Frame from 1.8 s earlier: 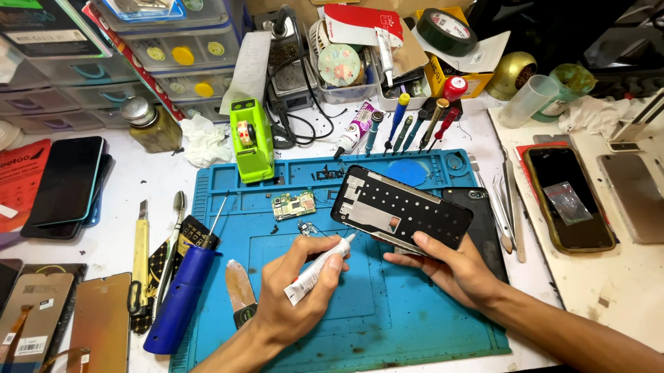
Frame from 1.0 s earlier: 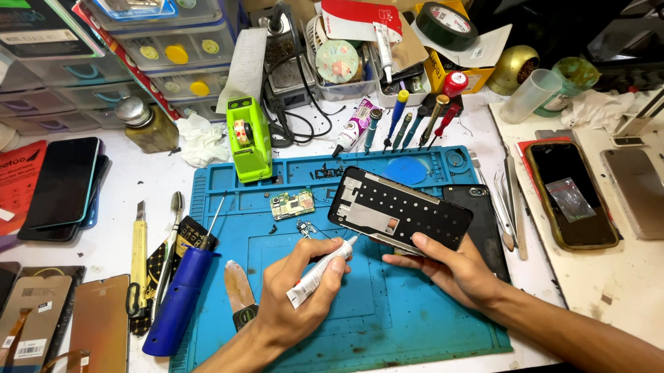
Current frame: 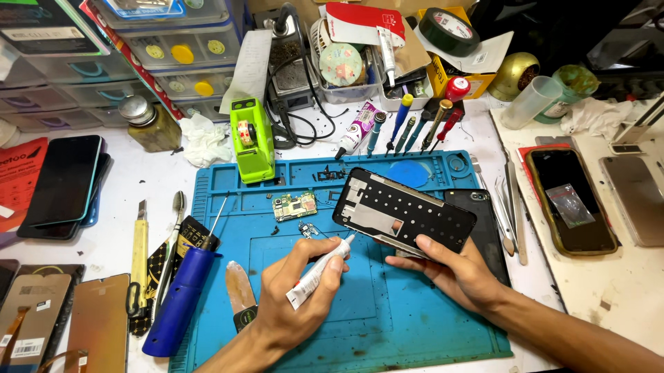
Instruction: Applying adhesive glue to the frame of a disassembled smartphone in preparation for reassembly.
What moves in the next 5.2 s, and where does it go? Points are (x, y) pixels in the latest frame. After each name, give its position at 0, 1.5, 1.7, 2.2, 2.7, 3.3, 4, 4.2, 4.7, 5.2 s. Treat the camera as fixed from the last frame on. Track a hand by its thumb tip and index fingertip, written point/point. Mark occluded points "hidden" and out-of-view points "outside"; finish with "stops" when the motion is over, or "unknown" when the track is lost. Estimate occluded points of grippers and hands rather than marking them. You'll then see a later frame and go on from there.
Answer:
white glue tube: (319, 273) (299, 268) (299, 265) (300, 265) (302, 264) (301, 265) (303, 267) (301, 267) stops
left hand: (336, 261)/(335, 246) (316, 254)/(315, 240) (316, 253)/(317, 239) (318, 253)/(319, 240) (319, 253)/(319, 240) (318, 254)/(318, 239) (319, 254)/(320, 241) (319, 253)/(320, 241) (316, 252)/(315, 238) (315, 251)/(314, 239)

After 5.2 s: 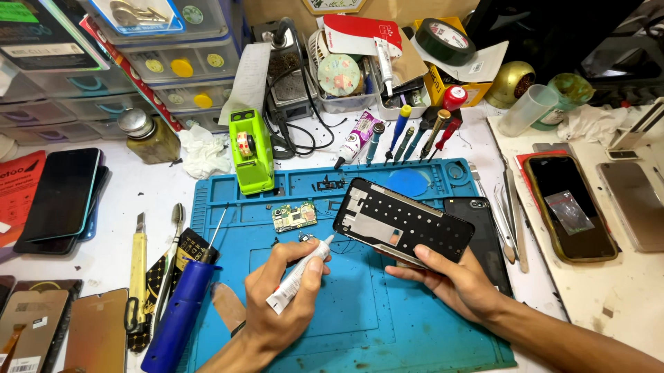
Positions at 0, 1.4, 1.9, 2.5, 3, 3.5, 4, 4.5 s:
white glue tube: (299, 276) (324, 293) stops
left hand: (316, 262)/(315, 249) (344, 284)/(343, 265) (348, 288)/(348, 270) stops
right hand: (418, 251)/(403, 218) (420, 262)/(393, 225) (415, 274)/(393, 230) stops

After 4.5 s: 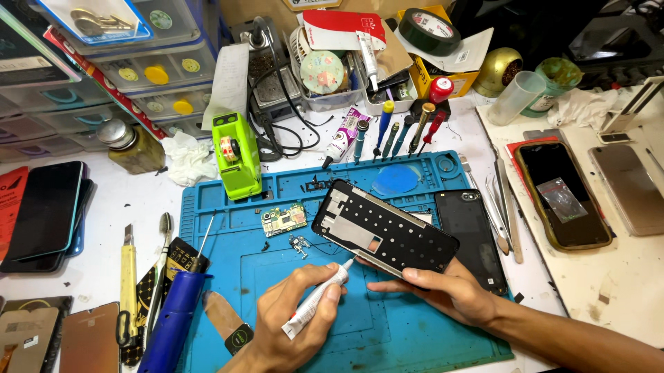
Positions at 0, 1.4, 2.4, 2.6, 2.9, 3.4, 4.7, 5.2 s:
left hand: (335, 290)/(335, 273) (332, 287)/(333, 270) (330, 288)/(329, 272) (328, 287)/(327, 271) (328, 287)/(327, 270) (325, 284)/(325, 268) stops

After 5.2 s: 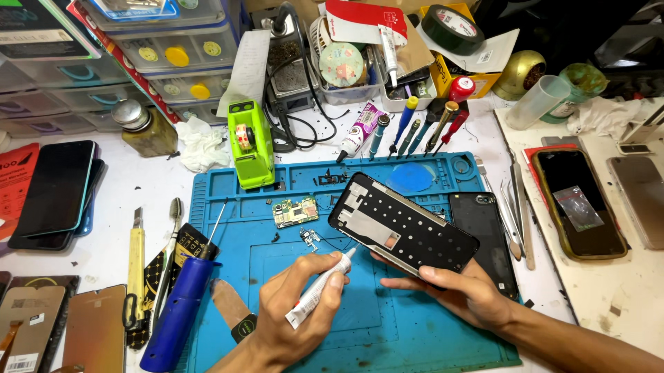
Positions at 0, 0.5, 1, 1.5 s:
white glue tube: (320, 288) (320, 289) (321, 289) (344, 308)
left hand: (336, 277)/(335, 262) (339, 279)/(338, 262) (340, 280)/(339, 262) (366, 297)/(366, 279)

